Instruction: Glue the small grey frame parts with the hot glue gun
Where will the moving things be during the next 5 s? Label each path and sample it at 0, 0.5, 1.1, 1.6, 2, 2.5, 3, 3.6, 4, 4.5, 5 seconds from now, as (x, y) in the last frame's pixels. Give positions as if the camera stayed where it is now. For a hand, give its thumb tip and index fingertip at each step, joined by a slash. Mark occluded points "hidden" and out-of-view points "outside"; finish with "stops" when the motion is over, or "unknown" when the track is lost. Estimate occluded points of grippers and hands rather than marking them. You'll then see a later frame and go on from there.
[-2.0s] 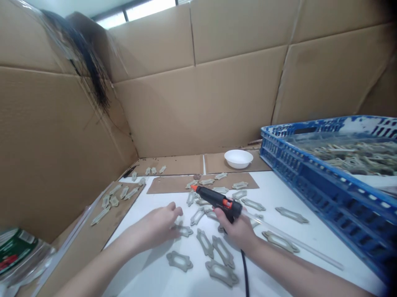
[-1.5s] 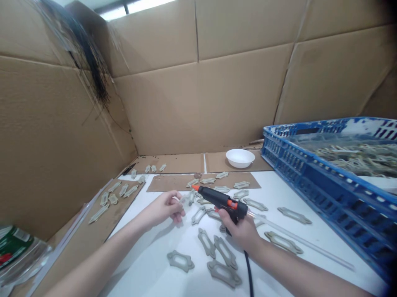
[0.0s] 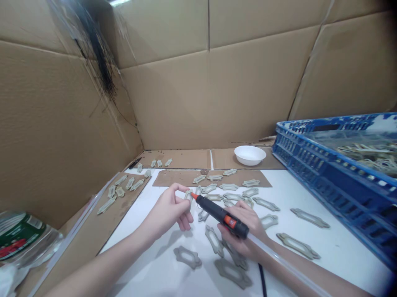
black hot glue gun: (222, 216) (224, 203) (228, 209) (220, 212) (223, 208) (222, 208) (221, 209) (219, 209) (221, 208) (228, 201) (230, 201)
small grey frame part: (188, 198) (187, 193) (184, 191) (181, 187) (183, 191) (184, 194) (185, 195) (185, 196) (184, 191) (175, 182) (174, 179)
left hand: (192, 202)/(190, 193) (184, 201)/(187, 188) (186, 190)/(184, 184) (182, 186)/(179, 180) (184, 190)/(179, 185) (186, 194)/(182, 189) (185, 196)/(182, 191) (186, 196)/(182, 192) (184, 189)/(178, 187) (175, 182)/(168, 180) (174, 178)/(167, 176)
right hand: (221, 224)/(225, 226) (222, 211)/(229, 220) (226, 216)/(233, 226) (221, 221)/(226, 226) (225, 217)/(223, 223) (224, 217)/(221, 223) (222, 217)/(221, 220) (220, 217)/(219, 220) (220, 213)/(221, 218) (226, 209)/(228, 213) (227, 208)/(228, 211)

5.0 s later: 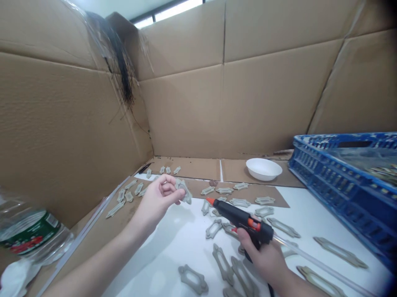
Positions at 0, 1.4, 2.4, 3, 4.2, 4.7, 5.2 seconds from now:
black hot glue gun: (242, 219) (243, 215) (249, 207) (248, 214) (241, 228) (242, 227) (236, 234)
small grey frame part: (184, 191) (168, 189) (191, 174) stops
small grey frame part: (208, 191) (208, 191) (212, 189) (191, 197) (203, 207) stops
left hand: (185, 190)/(177, 187) (172, 187)/(170, 186) (207, 192)/(208, 190) (197, 195)/(194, 199) (206, 209)/(203, 198) stops
right hand: (240, 228)/(240, 231) (242, 223)/(238, 226) (247, 216)/(241, 220) (241, 224)/(245, 236) (238, 235)/(246, 249) (238, 234)/(246, 249) (235, 242)/(234, 236)

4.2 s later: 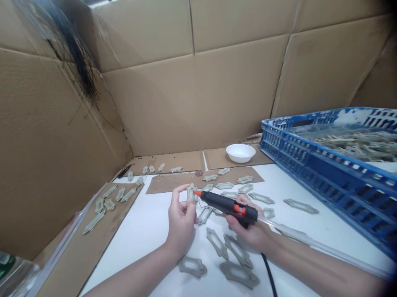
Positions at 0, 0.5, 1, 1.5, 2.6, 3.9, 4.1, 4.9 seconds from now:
black hot glue gun: (228, 206) (229, 205) (225, 213) (222, 214) (223, 215) (220, 208) stops
small grey frame part: (191, 195) (193, 195) (192, 196) (192, 196) (193, 196) (190, 184) (190, 186) (190, 190)
left hand: (195, 197)/(191, 188) (197, 199)/(191, 190) (196, 198)/(191, 190) (196, 198)/(191, 191) (196, 198)/(192, 191) (188, 188)/(184, 187) (190, 189)/(186, 186) (190, 191)/(188, 192)
right hand: (227, 213)/(235, 224) (227, 212)/(235, 224) (225, 221)/(223, 215) (225, 225)/(222, 217) (223, 224)/(229, 225) (222, 220)/(231, 222) (223, 218)/(234, 224) (222, 219)/(233, 226)

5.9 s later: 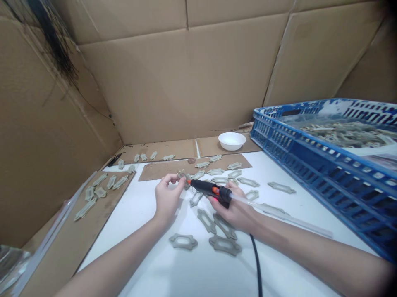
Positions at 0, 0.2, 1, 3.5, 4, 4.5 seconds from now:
black hot glue gun: (211, 191) (211, 190) (221, 178) (225, 176) (223, 177) hidden
small grey frame part: (184, 177) (184, 177) (174, 170) (147, 172) stops
left hand: (183, 179)/(182, 182) (183, 179)/(182, 181) (175, 173)/(174, 174) unknown
right hand: (212, 197)/(219, 204) (212, 196)/(217, 202) (219, 184)/(220, 190) (220, 185)/(223, 187) (221, 188)/(224, 191) unknown

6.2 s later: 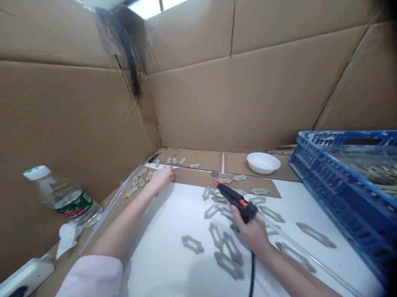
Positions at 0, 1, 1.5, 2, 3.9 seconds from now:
left hand: (171, 178)/(171, 174) (177, 172)/(175, 168) (183, 174)/(182, 169) (179, 170)/(179, 166) (183, 170)/(182, 165)
right hand: (233, 206)/(235, 209) (231, 207)/(233, 209) (233, 207)/(237, 211) (233, 207)/(237, 214) (231, 208)/(236, 217)

